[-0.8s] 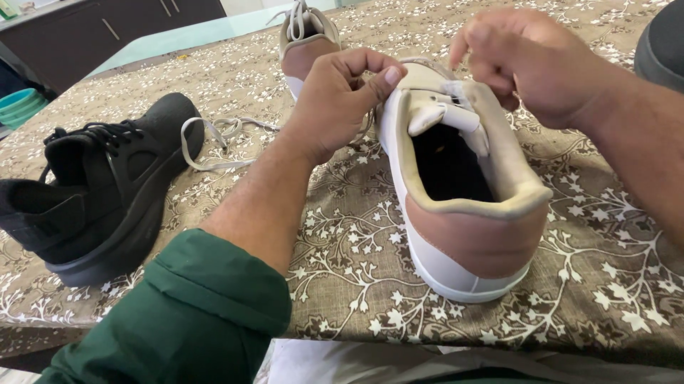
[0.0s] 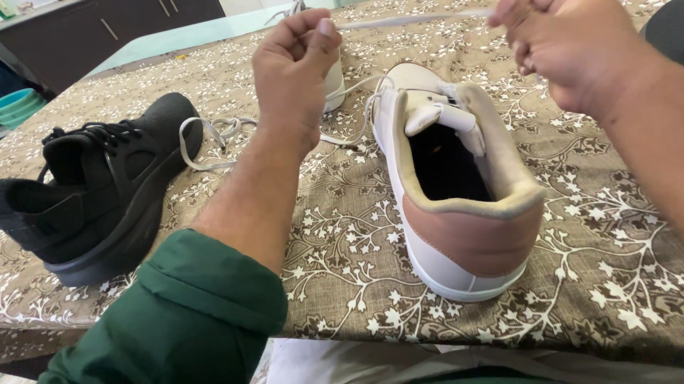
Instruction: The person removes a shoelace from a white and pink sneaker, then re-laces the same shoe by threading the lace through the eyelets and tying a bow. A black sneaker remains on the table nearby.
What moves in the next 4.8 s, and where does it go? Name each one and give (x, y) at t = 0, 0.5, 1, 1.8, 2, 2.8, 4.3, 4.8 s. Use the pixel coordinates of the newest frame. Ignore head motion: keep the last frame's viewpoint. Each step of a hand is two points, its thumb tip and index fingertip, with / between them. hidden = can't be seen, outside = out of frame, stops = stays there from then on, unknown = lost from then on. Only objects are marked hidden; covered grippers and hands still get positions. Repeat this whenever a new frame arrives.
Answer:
white and pink sneaker: (457, 187) (457, 187) (457, 187) (446, 187) (453, 189) (441, 188) stops
white shoelace: (358, 85) (341, 55) (365, 101) (227, 141) stops
left hand: (328, 24)/(329, 17) (281, 50)/(274, 40) (262, 53)/(224, 53) (421, 51)/(417, 61) (414, 62)/(412, 50) (432, 81)/(413, 45) (439, 89)/(430, 44) (410, 67)/(391, 46)
right hand: (506, 0)/(500, 31) (508, 12)/(485, 17) (476, 34)/(469, 37) (462, 71)/(443, 43) (477, 98)/(433, 78) (460, 106)/(453, 82) (461, 105)/(451, 82) (455, 80)/(454, 82)

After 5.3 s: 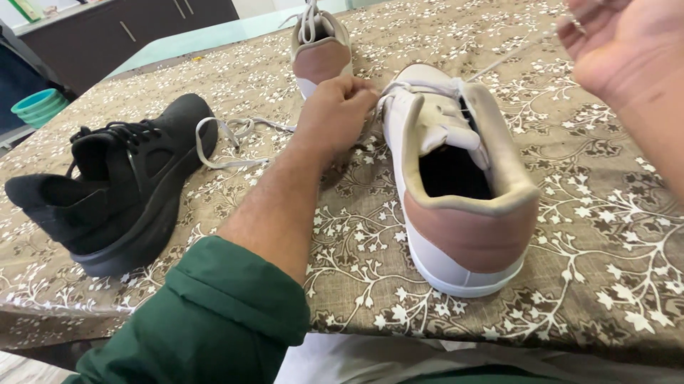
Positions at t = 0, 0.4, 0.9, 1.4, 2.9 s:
white shoelace: (390, 90) (392, 88) (430, 83) (425, 77) (434, 92)
left hand: (370, 95)/(368, 99) (379, 88)/(376, 99) (401, 75)/(393, 64) (405, 80)/(410, 92) (408, 86)/(403, 93)
right hand: outside (472, 98)/(478, 90) outside (477, 92)/(476, 85) (472, 67)/(478, 95)

